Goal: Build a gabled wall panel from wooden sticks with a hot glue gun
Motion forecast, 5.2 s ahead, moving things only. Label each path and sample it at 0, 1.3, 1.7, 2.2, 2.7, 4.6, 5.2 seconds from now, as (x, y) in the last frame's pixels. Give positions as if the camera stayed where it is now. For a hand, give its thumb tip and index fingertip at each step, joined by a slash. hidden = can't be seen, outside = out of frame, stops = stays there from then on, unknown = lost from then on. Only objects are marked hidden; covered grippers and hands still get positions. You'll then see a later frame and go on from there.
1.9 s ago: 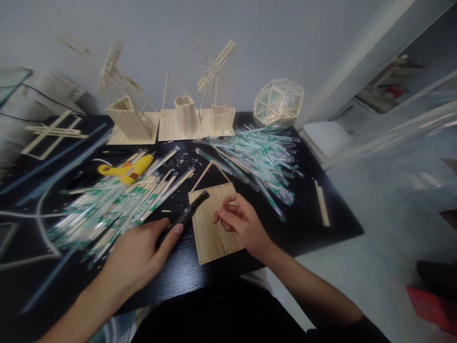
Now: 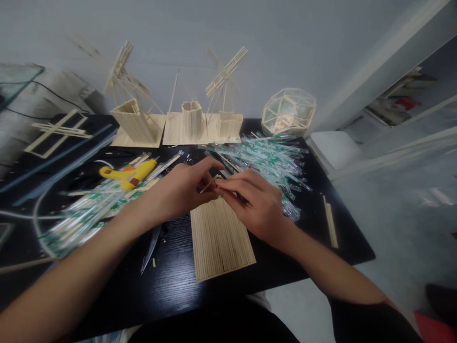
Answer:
yellow hot glue gun: (136, 174) (136, 174) (136, 174) (136, 174) (136, 174) hidden (183, 147)
left hand: (214, 193)/(222, 172) (216, 189)/(211, 194) stops
right hand: (222, 190)/(214, 188) (213, 181)/(214, 174) (213, 181)/(214, 175) (214, 181)/(214, 174) (215, 183)/(214, 171) (216, 187)/(217, 175) (216, 185)/(226, 176)

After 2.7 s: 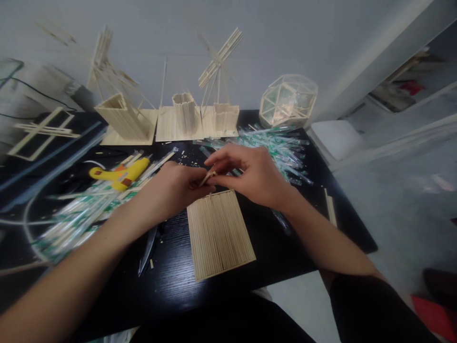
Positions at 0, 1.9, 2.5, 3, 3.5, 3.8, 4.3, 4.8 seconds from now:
yellow hot glue gun: (128, 173) hidden (171, 144) (159, 138) (149, 132) (144, 129) (150, 127) (150, 129)
right hand: (209, 182)/(207, 169) (210, 186)/(210, 173) (210, 183)/(220, 173) stops

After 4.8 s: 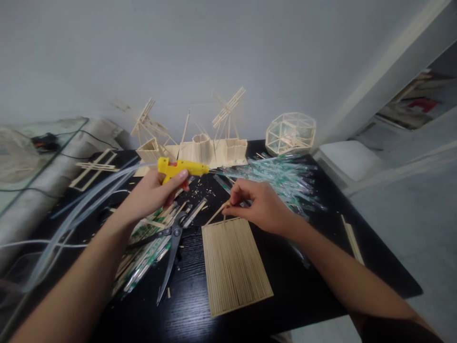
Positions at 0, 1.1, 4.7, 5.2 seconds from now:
yellow hot glue gun: (180, 170) (171, 190) hidden hidden
left hand: (188, 172)/(186, 191) (179, 198)/(177, 206) unknown

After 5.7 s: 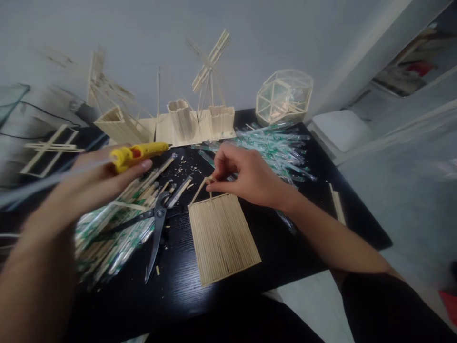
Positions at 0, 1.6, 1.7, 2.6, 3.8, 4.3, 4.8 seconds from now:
right hand: (206, 188)/(222, 173) (207, 199)/(204, 168) (210, 199)/(206, 169) (222, 205)/(218, 185) (222, 207)/(218, 184) (222, 207)/(218, 185) (221, 202)/(219, 182)

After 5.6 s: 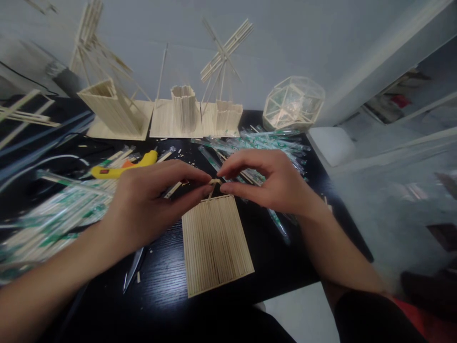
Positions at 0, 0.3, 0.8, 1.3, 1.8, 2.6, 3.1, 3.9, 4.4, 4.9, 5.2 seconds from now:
right hand: (221, 191)/(219, 181) (221, 186)/(219, 184) (220, 187)/(216, 185) (220, 187)/(217, 184) (219, 188)/(219, 185) (219, 189)/(218, 184) (222, 193)/(225, 177) (289, 117)/(287, 141) (238, 176)/(250, 182) (244, 156)/(236, 168) (321, 102)/(237, 135)

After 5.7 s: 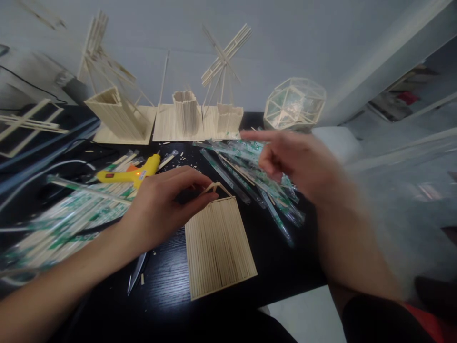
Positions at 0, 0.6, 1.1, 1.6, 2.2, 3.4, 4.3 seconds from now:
thin wooden stick: (208, 189) (200, 195) stops
left hand: (214, 194)/(212, 193) (212, 197)/(210, 187) (208, 196)/(207, 181) (204, 178)/(201, 176) (202, 182)/(203, 174) (200, 181)/(202, 177) (198, 184)/(205, 183)
right hand: (278, 141)/(243, 153) (317, 146)/(300, 163) (299, 113)/(288, 144) (231, 177)/(239, 171) (296, 132)/(283, 173) (252, 167)/(249, 182) (228, 182)/(230, 182)

